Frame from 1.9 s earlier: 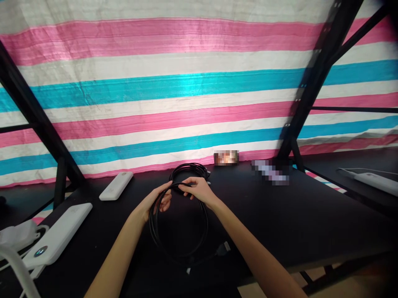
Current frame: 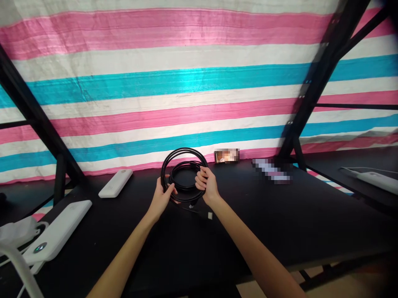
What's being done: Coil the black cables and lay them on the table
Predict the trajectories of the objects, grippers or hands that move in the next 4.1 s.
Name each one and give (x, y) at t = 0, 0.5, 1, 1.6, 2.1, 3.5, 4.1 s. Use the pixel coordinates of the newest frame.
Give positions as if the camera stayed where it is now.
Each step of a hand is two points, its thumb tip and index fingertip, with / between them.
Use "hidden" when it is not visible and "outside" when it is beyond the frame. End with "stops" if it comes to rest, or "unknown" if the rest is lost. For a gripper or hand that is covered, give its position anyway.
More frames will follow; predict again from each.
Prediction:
black HDMI cable: (184, 176) (178, 177) (170, 181) (166, 179) (170, 177) (176, 171) (177, 171)
left hand: (177, 183)/(170, 177) (167, 187)/(162, 178) (157, 181)/(150, 178) (157, 179)/(151, 181) (165, 178)/(157, 180) (176, 181)/(176, 182) (176, 181)/(175, 182)
right hand: (200, 166)/(207, 178) (191, 169)/(199, 180) (182, 173)/(183, 184) (180, 186)/(176, 191) (185, 181)/(182, 188) (189, 173)/(188, 182) (189, 173)/(187, 182)

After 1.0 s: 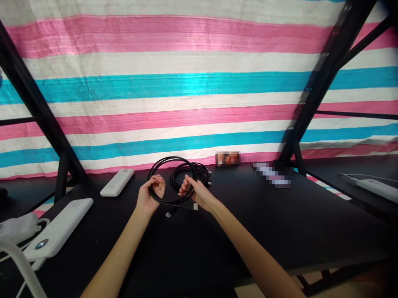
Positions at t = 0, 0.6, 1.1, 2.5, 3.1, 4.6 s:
black HDMI cable: (172, 181) (168, 180) (172, 177) (178, 172) (179, 172) (186, 172)
left hand: (159, 181)/(153, 178) (160, 179)/(154, 181) (168, 178)/(160, 179) (178, 181)/(178, 183) (178, 182)/(177, 182) (184, 183)/(175, 180)
right hand: (184, 174)/(185, 184) (182, 187)/(178, 191) (187, 182)/(184, 188) (191, 174)/(190, 183) (191, 174)/(189, 183) (198, 172)/(196, 179)

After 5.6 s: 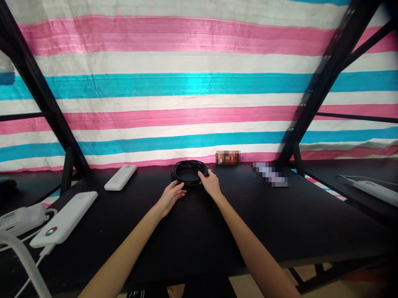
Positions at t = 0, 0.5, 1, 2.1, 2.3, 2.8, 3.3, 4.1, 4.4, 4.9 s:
left hand: (184, 183)/(181, 180) (179, 184)/(177, 180) (171, 184)/(171, 181) (171, 182)/(171, 181) stops
right hand: (199, 172)/(200, 172) (203, 170)/(210, 166) (204, 169)/(206, 165) (204, 170)/(202, 167) (204, 170)/(201, 168) (203, 170)/(201, 168) (203, 171)/(201, 169) (204, 171)/(201, 169) (202, 172)/(199, 170) (201, 172)/(198, 171)

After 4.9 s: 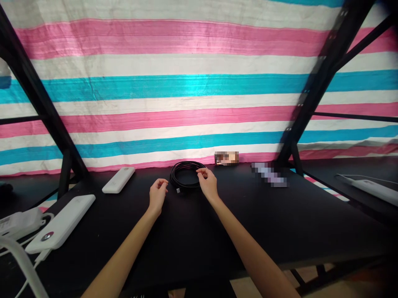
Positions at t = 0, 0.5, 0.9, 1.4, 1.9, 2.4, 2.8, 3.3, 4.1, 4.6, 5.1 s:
black HDMI cable: (187, 175) (187, 175) (187, 175) (188, 174) (188, 173) (183, 176) (162, 181) stops
coiled black cable bundle: (188, 178) (188, 178) (188, 178) (188, 178) (189, 177) (183, 179) (164, 183) stops
left hand: (166, 184)/(167, 183) (166, 183)/(167, 183) (164, 181)/(167, 184) (167, 182)/(164, 187) (166, 182)/(163, 187) (169, 183)/(167, 187) (182, 191)/(181, 183) (177, 188)/(173, 185) (174, 187)/(174, 187) (174, 187)/(173, 187) (170, 204)/(168, 189)
right hand: (200, 173)/(197, 172) (200, 173)/(197, 172) (200, 174)/(197, 172) (203, 175)/(203, 169) (199, 177)/(205, 171) (191, 181)/(199, 171) (185, 185)/(182, 178) (193, 185)/(191, 181) stops

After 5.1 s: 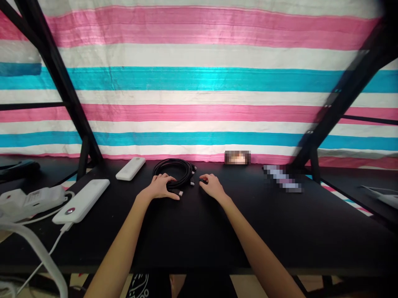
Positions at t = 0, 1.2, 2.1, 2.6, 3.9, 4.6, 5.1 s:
black HDMI cable: (172, 173) (159, 171) (159, 171) (158, 170) (158, 171) (156, 165) (148, 159)
coiled black cable bundle: (173, 175) (162, 171) stops
left hand: (178, 197)/(177, 182) (173, 185)/(168, 176) (171, 178)/(167, 177) (165, 173)/(166, 173) (168, 180)/(168, 176) (163, 170)/(161, 169) (158, 163)/(155, 161)

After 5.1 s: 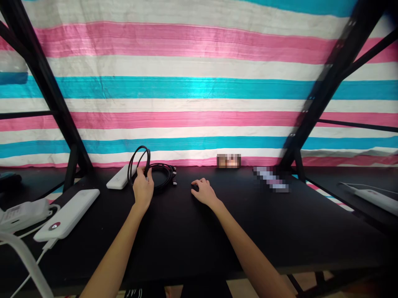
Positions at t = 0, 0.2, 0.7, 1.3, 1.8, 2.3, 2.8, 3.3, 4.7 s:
black HDMI cable: (140, 166) (151, 174) (146, 171) (147, 167) (172, 181) (171, 175) (178, 172) (178, 172) outside
left hand: (150, 170)/(147, 168) (161, 178)/(160, 176) (152, 173)/(153, 170) (142, 169)/(140, 165) (189, 201)/(184, 191) (154, 166)/(157, 168) (157, 165)/(160, 169) (148, 165)/(158, 170) (164, 297)/outside
right hand: (193, 190)/(192, 185) (193, 190)/(192, 185) (193, 190)/(192, 185) (193, 191)/(192, 185) (190, 178)/(188, 180) (190, 175)/(187, 173) (197, 167)/(195, 166) (205, 162)/(203, 164) (250, 285)/outside

